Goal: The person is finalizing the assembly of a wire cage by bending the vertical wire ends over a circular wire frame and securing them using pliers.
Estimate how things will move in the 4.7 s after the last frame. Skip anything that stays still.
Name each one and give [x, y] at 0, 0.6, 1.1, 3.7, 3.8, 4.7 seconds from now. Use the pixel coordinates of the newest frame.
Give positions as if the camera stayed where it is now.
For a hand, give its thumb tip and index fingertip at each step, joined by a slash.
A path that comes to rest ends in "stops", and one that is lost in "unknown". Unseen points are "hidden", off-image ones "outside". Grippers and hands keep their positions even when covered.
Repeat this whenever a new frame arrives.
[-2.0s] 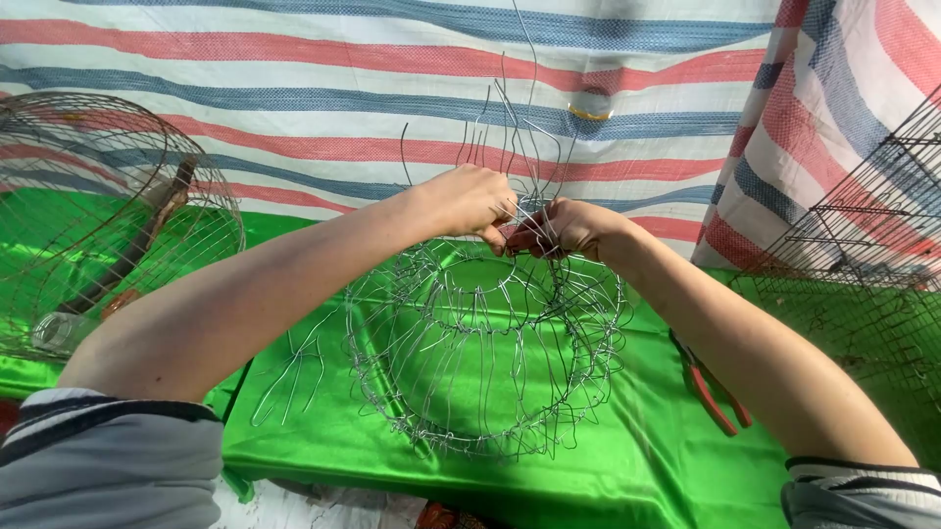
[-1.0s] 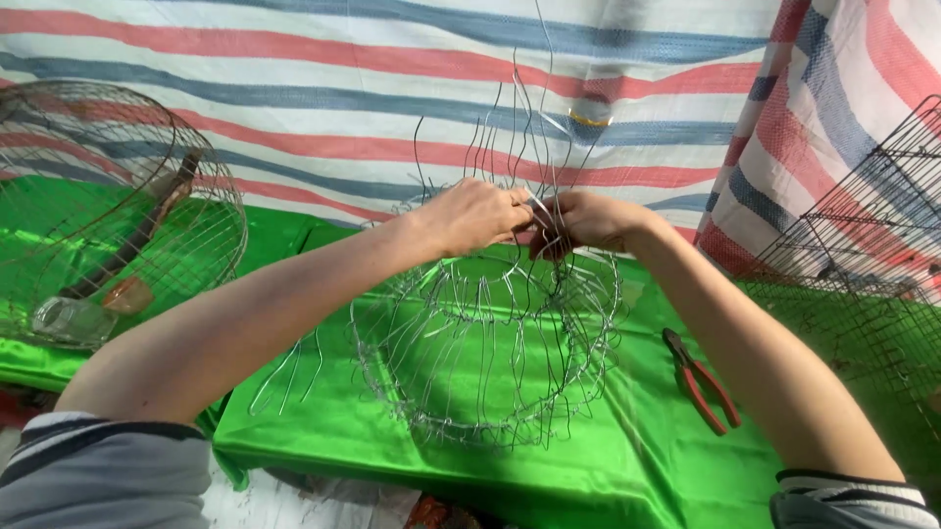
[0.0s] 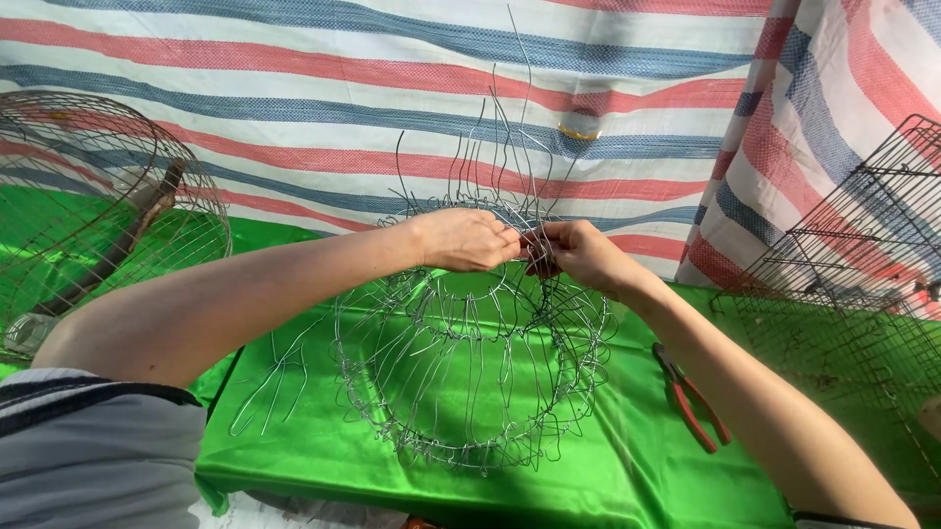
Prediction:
silver wire cage frame: [473, 332] [473, 331] [472, 332] [459, 375] [459, 375] [451, 349]
short wire piece: hidden hidden hidden [302, 364] [299, 386] [292, 358]
left hand: [493, 253]/[503, 247] [494, 250]/[507, 246] [495, 254]/[504, 250] [316, 395]/[312, 386] [318, 402]/[314, 392] [288, 363]/[288, 349]

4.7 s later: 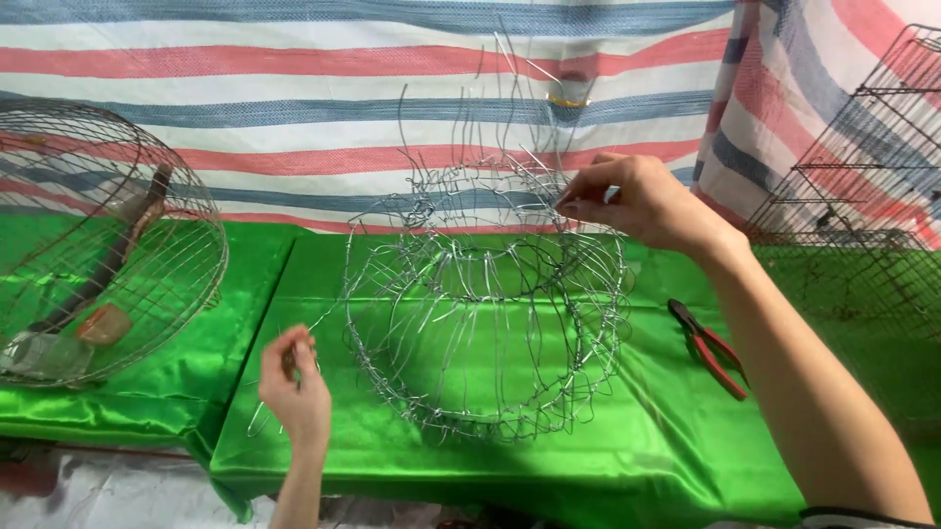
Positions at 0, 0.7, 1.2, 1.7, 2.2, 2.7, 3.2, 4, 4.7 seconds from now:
silver wire cage frame: [485, 298] [505, 300] [500, 296] [496, 296] [495, 298] [496, 296] [497, 293] [501, 295] [505, 295]
short wire piece: [313, 341] [513, 251] [512, 246] [510, 247] [510, 240] [514, 240] [516, 230] hidden hidden
left hand: [310, 347]/[309, 332] [523, 225]/[516, 238] [524, 214]/[520, 235] [519, 220]/[516, 233] [518, 217]/[513, 227] [515, 218]/[514, 225] [514, 216]/[503, 211] [504, 226]/[499, 232] [513, 254]/[502, 246]
right hand: [564, 217]/[561, 211] [573, 225]/[570, 212] [540, 222]/[537, 235] [533, 228]/[537, 237] [516, 235]/[530, 239] [525, 236]/[526, 232] [527, 238]/[511, 219] [525, 243]/[519, 235] [514, 241]/[522, 228]

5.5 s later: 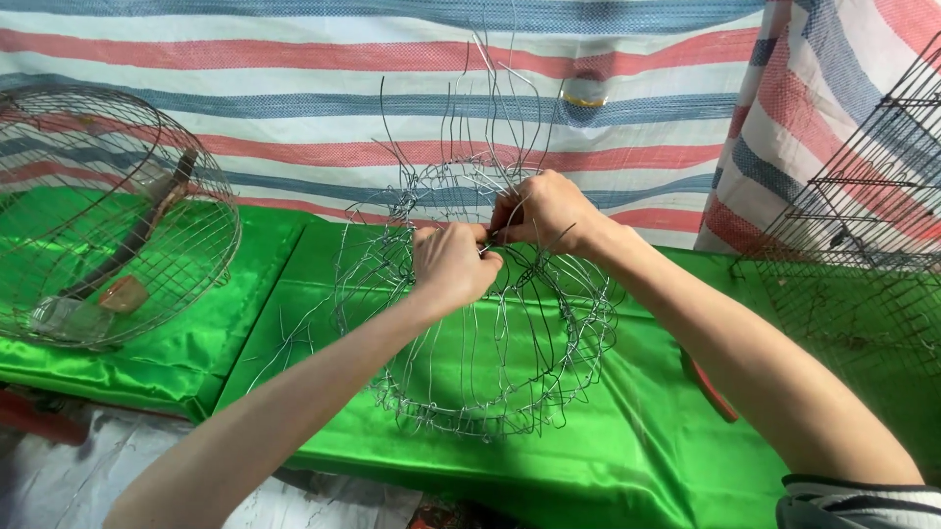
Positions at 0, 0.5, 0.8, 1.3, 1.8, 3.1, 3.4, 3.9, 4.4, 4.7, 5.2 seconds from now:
red-handled pliers: [703, 382] [703, 382] [703, 382] [703, 382] [703, 382] [703, 382] [703, 382] [703, 382] [703, 382] [695, 360] [696, 355]
left hand: [490, 260]/[484, 260] [487, 225]/[484, 243] [488, 228]/[492, 236] [496, 235]/[500, 231] [498, 228]/[489, 229] [492, 219]/[488, 220] [498, 214]/[480, 224] [493, 222]/[496, 227] [488, 215]/[488, 235] [364, 161]/[379, 167] [354, 186]/[361, 187]
right hand: [489, 242]/[497, 229] [511, 243]/[500, 180] [544, 238]/[540, 226] [523, 242]/[525, 248] [521, 241]/[526, 241] [523, 237]/[529, 243] [524, 243]/[531, 249] [523, 242]/[533, 250] [591, 275]/[553, 229] [686, 389]/[707, 359] [700, 393]/[720, 362]

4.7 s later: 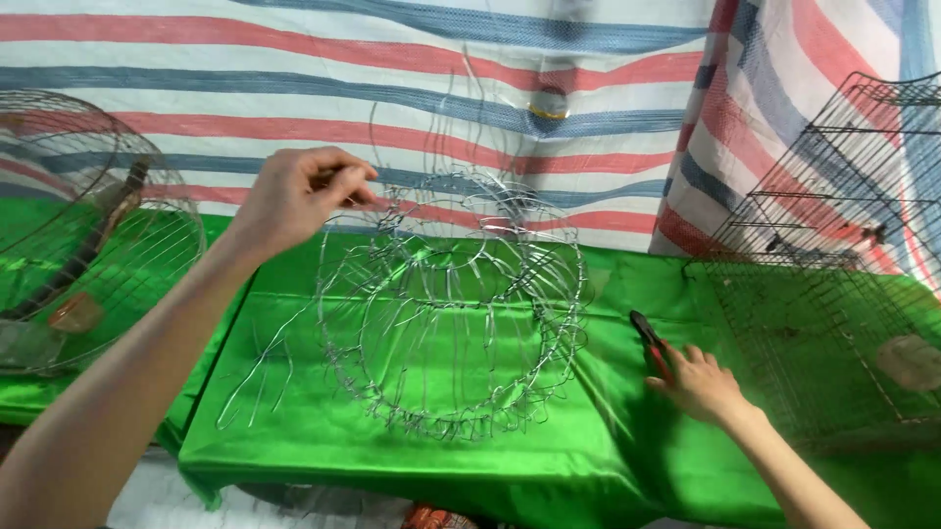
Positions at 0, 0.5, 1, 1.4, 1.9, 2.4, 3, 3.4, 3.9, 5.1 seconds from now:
silver wire cage frame: [453, 301] [453, 301] [453, 301] [452, 299] [450, 292] [450, 292] [464, 263] [470, 282] stops
red-handled pliers: [657, 350] [657, 345] [646, 341] [624, 364] stops
left hand: [362, 176]/[375, 181] [344, 197]/[350, 197] [354, 191]/[372, 182] [357, 190]/[357, 188] [353, 191]/[356, 188] [359, 184]/[360, 187] [327, 226]/[316, 231] [331, 212]/[324, 220] [396, 167]/[415, 171] [385, 168]/[395, 162]
right hand: [650, 376]/[666, 348] [661, 379]/[676, 350] [648, 384]/[673, 352] [644, 377]/[647, 357] [569, 332]/[593, 319] [562, 354]/[570, 355] [592, 236]/[578, 250] [616, 253]/[630, 254] [600, 327]/[620, 304] [633, 389]/[639, 356]

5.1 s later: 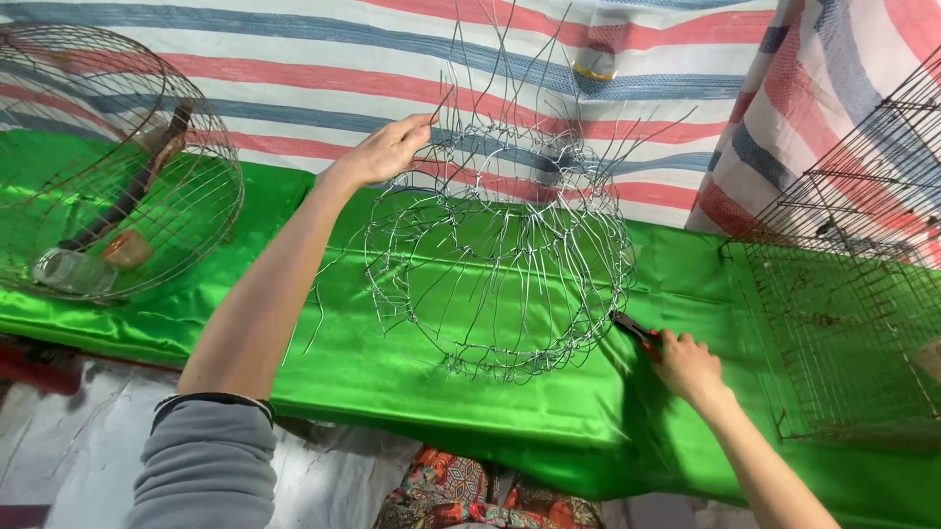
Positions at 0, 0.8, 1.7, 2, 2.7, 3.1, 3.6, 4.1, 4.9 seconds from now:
red-handled pliers: [647, 339] [745, 281] [638, 215] [635, 189] [600, 174] [588, 182] [581, 186] [596, 175] [660, 233]
left hand: [426, 129]/[435, 123] [455, 205]/[467, 193] [529, 181]/[529, 171] [534, 163]/[536, 168] [543, 159]/[554, 168] [544, 156]/[547, 165] [541, 174]/[550, 165] stops
right hand: [654, 369]/[664, 337] [740, 309]/[738, 325] [633, 241]/[656, 252] [629, 215]/[646, 227] [603, 196]/[626, 216] [602, 198]/[622, 208] [615, 200]/[619, 208] [609, 191]/[631, 196] [647, 239]/[672, 276]

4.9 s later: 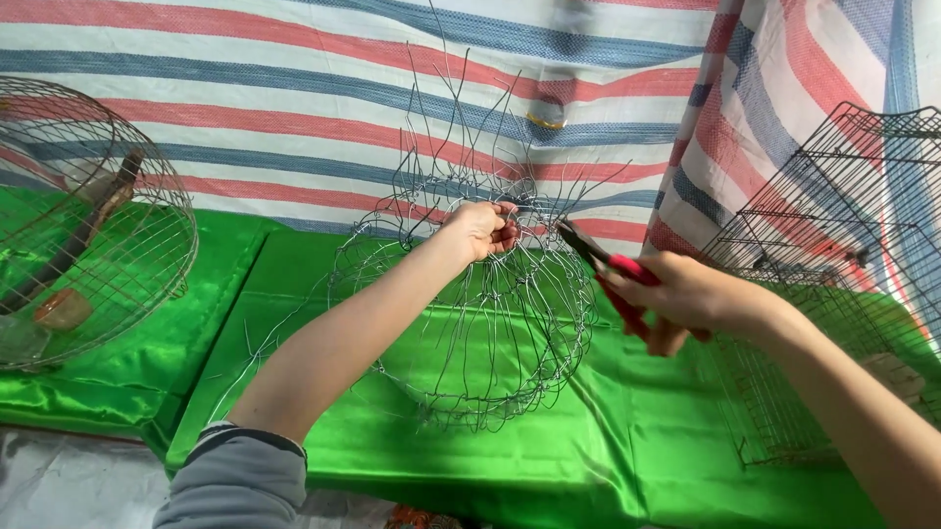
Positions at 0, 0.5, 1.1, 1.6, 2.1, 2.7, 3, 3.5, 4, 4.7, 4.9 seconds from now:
red-handled pliers: [615, 275] [543, 262] [649, 358] [632, 383] [624, 387] stops
left hand: [499, 222]/[513, 208] [498, 224]/[515, 206] [501, 222]/[511, 206] [497, 220]/[508, 204] [499, 218]/[508, 199] [515, 195]/[513, 202] [511, 194]/[517, 194] [499, 199]/[516, 190] [516, 193]/[519, 193] [494, 182]/[515, 194] [509, 181]/[515, 198]
right hand: [604, 280]/[629, 313] [531, 234]/[522, 275] [638, 366]/[659, 394] [624, 390]/[656, 385] [543, 247]/[547, 228] [534, 210]/[532, 213] [526, 214]/[526, 204] [526, 207]/[522, 201] [531, 204]/[520, 204] [519, 205]/[519, 214] [514, 206]/[519, 216]

